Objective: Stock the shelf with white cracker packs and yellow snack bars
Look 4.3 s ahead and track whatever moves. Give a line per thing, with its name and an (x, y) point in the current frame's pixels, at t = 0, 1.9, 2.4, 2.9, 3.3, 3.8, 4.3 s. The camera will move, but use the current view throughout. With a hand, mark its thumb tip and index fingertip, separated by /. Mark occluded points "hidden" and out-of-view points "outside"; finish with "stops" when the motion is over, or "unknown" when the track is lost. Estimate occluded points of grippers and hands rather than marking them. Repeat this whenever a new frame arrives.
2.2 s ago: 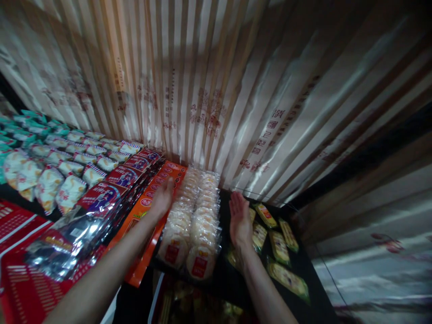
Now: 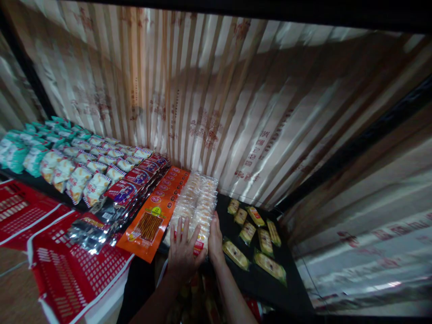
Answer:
right hand: (215, 219)/(215, 212) (225, 186)/(214, 182) unknown

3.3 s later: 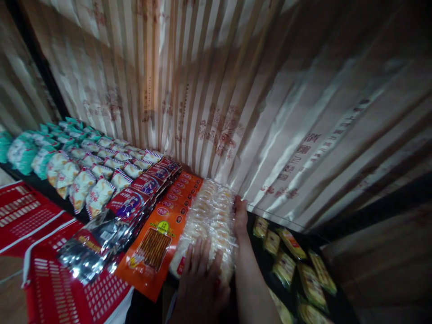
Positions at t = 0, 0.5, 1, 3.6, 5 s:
right hand: (246, 199)/(233, 197) (249, 210)/(245, 203) (215, 215)/(217, 201) unknown

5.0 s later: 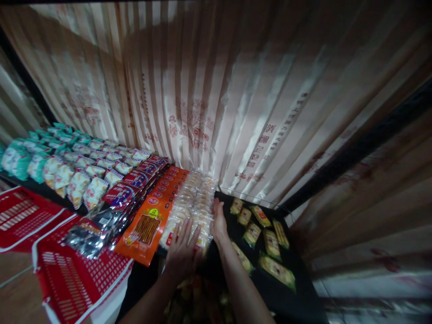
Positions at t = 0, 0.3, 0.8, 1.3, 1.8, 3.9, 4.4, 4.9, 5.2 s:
yellow snack bar: (242, 258) (242, 258) (242, 258) (234, 253) (236, 271) (221, 188) stops
left hand: (200, 248)/(200, 227) (197, 248)/(197, 229) (184, 264)/(182, 244) (208, 293)/(217, 275) (220, 287)/(229, 265) unknown

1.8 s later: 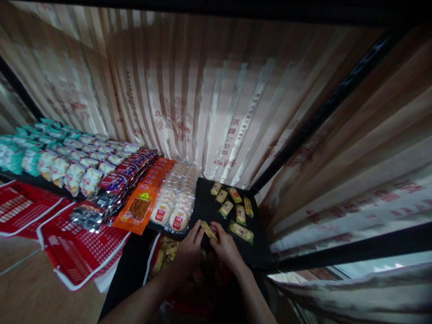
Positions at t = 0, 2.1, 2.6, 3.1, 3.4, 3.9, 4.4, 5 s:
yellow snack bar: (209, 231) (204, 174) stops
yellow snack bar: (216, 188) (216, 188) (216, 188) (216, 189) (213, 191) (208, 194) (208, 197) (215, 202)
right hand: (212, 237)/(208, 224) (209, 177)/(207, 177) (208, 177)/(208, 176) (218, 182)/(216, 182) (212, 188)/(208, 188) (210, 196)/(209, 194) (211, 200)/(212, 194) (217, 199)/(215, 190)

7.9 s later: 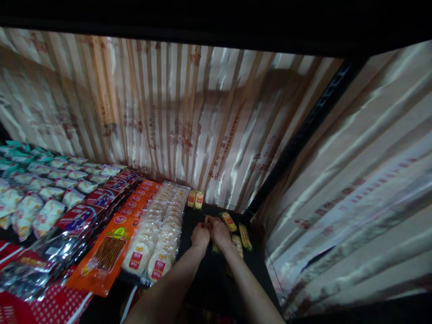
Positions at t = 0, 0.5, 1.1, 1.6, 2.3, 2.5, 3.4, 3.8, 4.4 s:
yellow snack bar: (208, 224) (202, 220) (207, 221) (211, 214) (209, 202) stops
yellow snack bar: (229, 221) (229, 221) (229, 221) (229, 221) (229, 221) (229, 221) (224, 219) (221, 218) (218, 209)
left hand: (207, 228)/(209, 227) (198, 223)/(202, 220) (201, 220)/(195, 214) (207, 219)/(205, 217) (204, 222)/(201, 208) (203, 223)/(201, 209) (208, 230)/(206, 217) (212, 235)/(211, 222) (215, 235)/(214, 217)
right hand: (210, 224)/(206, 222) (202, 223)/(202, 220) (211, 218)/(212, 215) (208, 216)/(208, 216) (210, 206)/(212, 203) (209, 205)/(210, 204) (222, 213)/(222, 208) (223, 219)/(224, 215) (216, 211)/(221, 208)

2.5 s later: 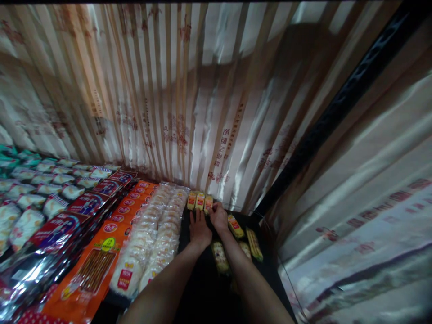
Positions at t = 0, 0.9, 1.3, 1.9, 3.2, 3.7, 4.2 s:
yellow snack bar: (235, 226) (228, 224) (225, 222) (220, 212) (217, 206) stops
yellow snack bar: (220, 257) (220, 257) (220, 257) (220, 257) (220, 257) (218, 255) (205, 257)
left hand: (204, 228)/(202, 212) (210, 238)/(208, 221) (214, 245)/(213, 228) (217, 244)/(216, 222) (212, 234)/(213, 221) (207, 271)/(209, 251) (201, 280)/(203, 262)
right hand: (211, 207)/(212, 206) (225, 217)/(225, 210) (227, 224)/(228, 219) (218, 214)/(224, 211) (220, 211)/(220, 207) (224, 247)/(218, 242) (217, 271)/(202, 247)

